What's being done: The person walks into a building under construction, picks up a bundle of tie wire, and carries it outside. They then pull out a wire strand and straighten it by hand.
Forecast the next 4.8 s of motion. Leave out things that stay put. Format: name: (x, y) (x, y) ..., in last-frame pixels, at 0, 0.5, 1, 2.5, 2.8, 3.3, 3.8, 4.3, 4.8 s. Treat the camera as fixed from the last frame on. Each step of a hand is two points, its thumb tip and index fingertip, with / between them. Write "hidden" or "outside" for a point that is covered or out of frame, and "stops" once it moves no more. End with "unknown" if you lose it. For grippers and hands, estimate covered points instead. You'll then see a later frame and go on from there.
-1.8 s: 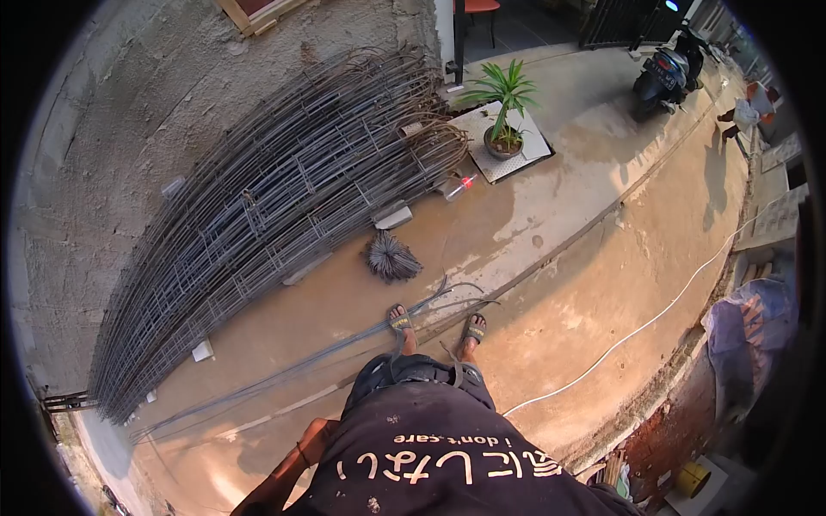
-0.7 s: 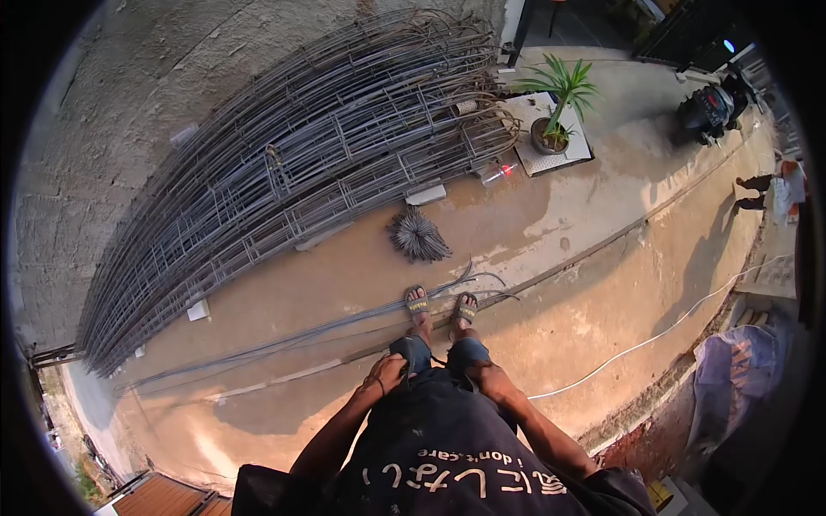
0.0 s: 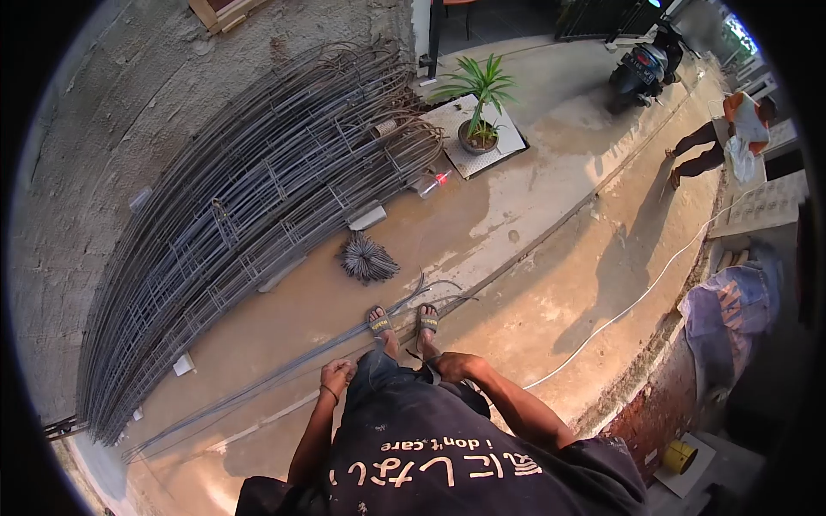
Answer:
left hand: (352, 363)/(353, 364) (339, 374)/(340, 376) (333, 341)/(335, 343) (424, 187)/(424, 188) (410, 212)/(411, 214) (491, 201)/(491, 205) (542, 212)/(542, 212) (573, 229)/(571, 229) (565, 240)/(564, 241)
right hand: (442, 385)/(437, 377) (430, 382)/(426, 375) (414, 369)/(414, 363) (531, 166)/(523, 167) (506, 138)/(494, 142) (511, 106)/(505, 110) (525, 116)/(525, 126) (542, 139)/(546, 151) (546, 150)/(543, 159)

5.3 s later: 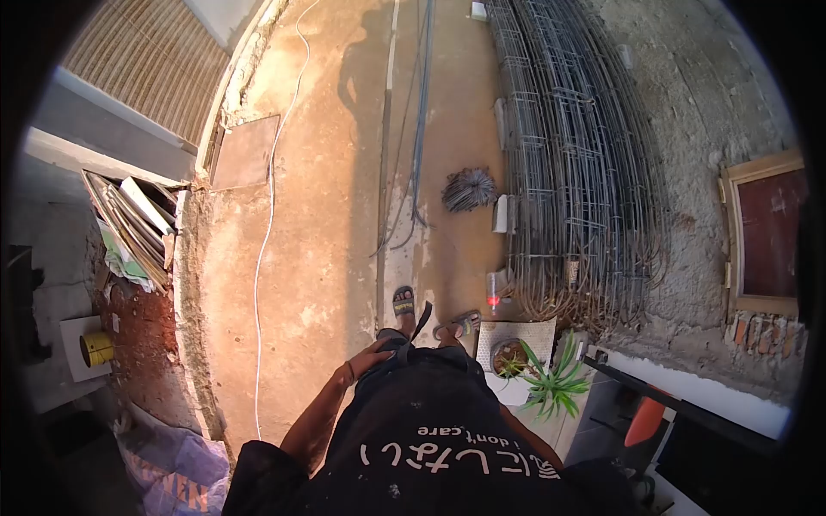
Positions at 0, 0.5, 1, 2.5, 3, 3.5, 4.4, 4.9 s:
left hand: (392, 351)/(392, 340) (394, 327)/(388, 322) (423, 294)/(414, 295) (397, 297)/(395, 300) (384, 364)/(389, 363) (299, 388)/(302, 387) (205, 395)/(209, 393) (141, 416)/(143, 415)
right hand: (479, 379)/(475, 387) (476, 354)/(475, 360) (490, 291)/(493, 294) (503, 239)/(502, 238) (436, 239)/(437, 239) (287, 289)/(291, 282) (150, 336)/(153, 330) (138, 351)/(139, 348)

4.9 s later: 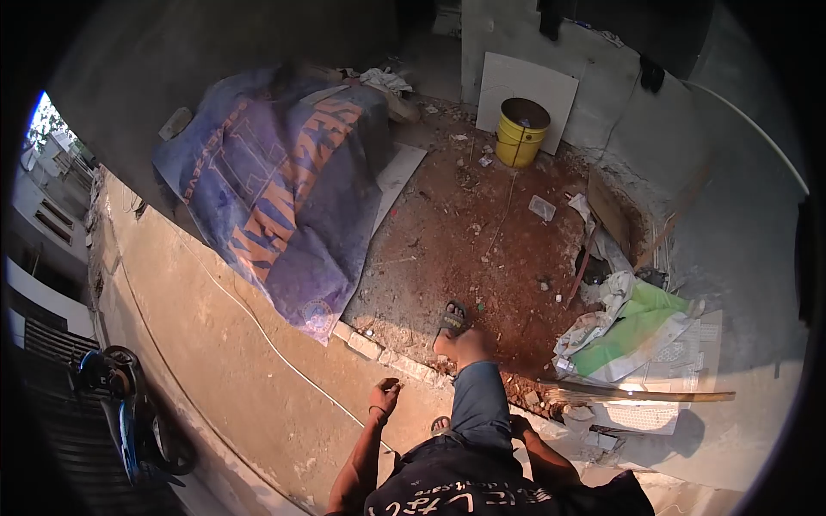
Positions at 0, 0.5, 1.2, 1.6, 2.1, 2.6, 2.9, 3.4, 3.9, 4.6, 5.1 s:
left hand: (398, 387)/(398, 383) (367, 245)/(366, 247) (362, 162)/(363, 167) (392, 87)/(393, 90) (401, 69)/(401, 70) (402, 33)/(400, 35) (404, 31)/(403, 34) (427, 8)/(428, 10) (449, 10)/(449, 12) (495, 9)/(495, 12) (545, 21)/(545, 24)
right hand: (498, 427)/(501, 424) (505, 262)/(507, 265) (467, 134)/(467, 139) (473, 112)/(475, 119) (439, 18)/(440, 20) (448, 29)/(453, 35) (451, 27)/(453, 30) (468, 16)/(469, 20) (462, 13)/(461, 16) (495, 25)/(493, 28) (550, 22)/(550, 26)

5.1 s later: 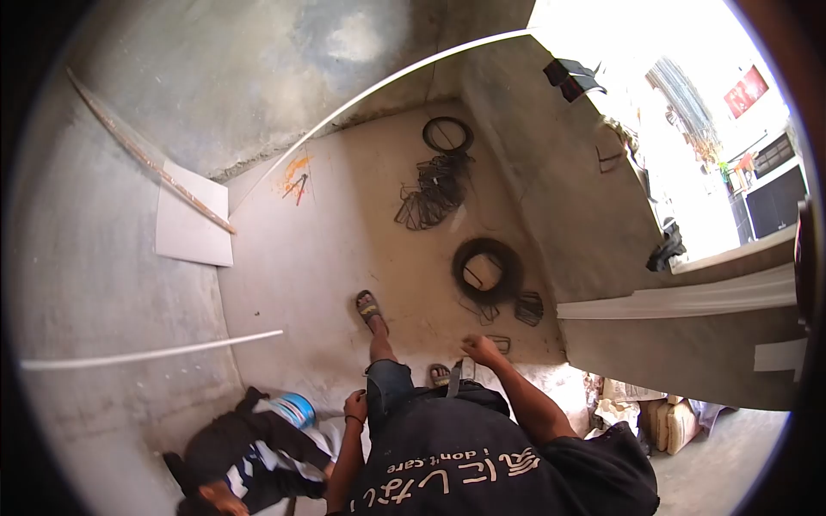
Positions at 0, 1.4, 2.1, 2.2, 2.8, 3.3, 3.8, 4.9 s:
large coil of dark tie wire: (487, 271) (487, 271) (485, 269) (487, 267) (518, 206) (494, 173) (450, 157) (524, 470)
left hand: (362, 394)/(362, 389) (383, 150)/(391, 144) (401, 176)/(401, 163) (398, 176)/(398, 161) (381, 166)/(387, 151) (471, 128)/(483, 146) (456, 88)/(486, 113) (588, 308)/(586, 320)
right hand: (461, 348)/(463, 343) (438, 223)/(439, 232) (455, 268)/(466, 269) (456, 266)/(466, 267) (515, 202)/(513, 215) (432, 162)/(436, 166) (336, 165)/(357, 167) (435, 466)/(449, 476)

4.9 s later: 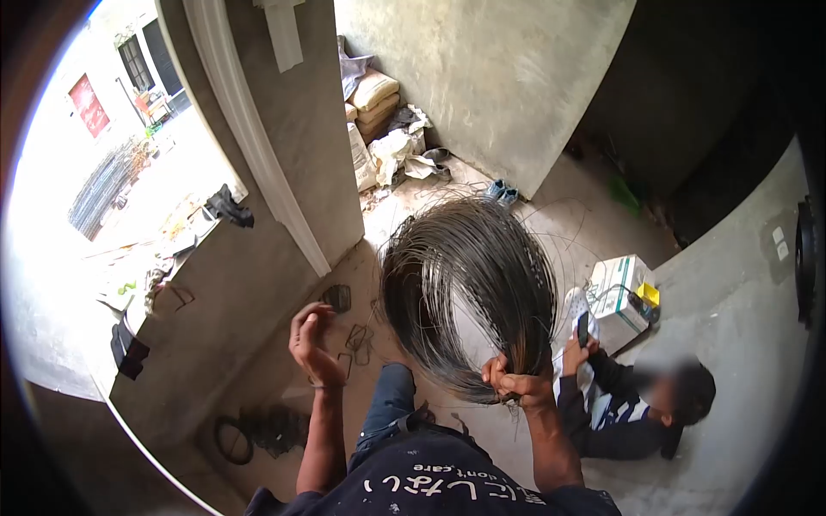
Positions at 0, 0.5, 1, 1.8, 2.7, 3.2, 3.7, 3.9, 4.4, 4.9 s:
large coil of dark tie wire: (467, 299) (432, 199) (444, 109) (424, 79) (330, 80) (310, 93) (253, 113) (230, 115) (202, 128) (181, 130)
left hand: (312, 315)/(321, 303) (408, 132)/(432, 136) (473, 81)/(470, 86) (421, 60)/(421, 67) (327, 51)/(328, 50) (301, 70)/(304, 67) (240, 95)/(243, 93) (219, 97)/(223, 96) (184, 113)/(186, 110) (163, 116)/(167, 113)
right hand: (499, 380)/(502, 364) (448, 208)/(451, 197) (499, 86)/(478, 93) (427, 45)/(421, 50) (366, 39)/(364, 37) (329, 51)/(329, 51) (264, 78)/(265, 78) (242, 79)/(241, 79) (199, 82)/(198, 85) (176, 92)/(175, 95)

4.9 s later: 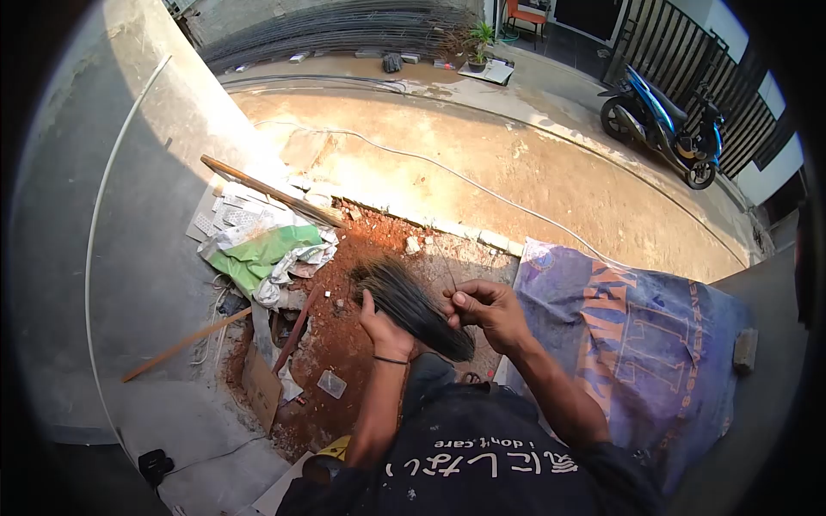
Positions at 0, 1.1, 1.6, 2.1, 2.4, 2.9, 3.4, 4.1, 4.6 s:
large coil of dark tie wire: (412, 310) (383, 85) (412, 63) (416, 37) (420, 22) (420, 25) (428, 23) outside outside
thin strand of tie wire: (453, 285) (387, 51) (399, 37) outside outside outside outside outside outside
left hand: (364, 288)/(394, 274) (383, 89)/(381, 95) (406, 63)/(406, 65) (418, 33)/(419, 36) (420, 19)/(421, 22) (421, 22)/(421, 25) (433, 21)/(430, 24) outside outside
right hand: (459, 297)/(448, 292) (391, 51)/(390, 57) (401, 36)/(402, 41) outside outside outside outside outside outside

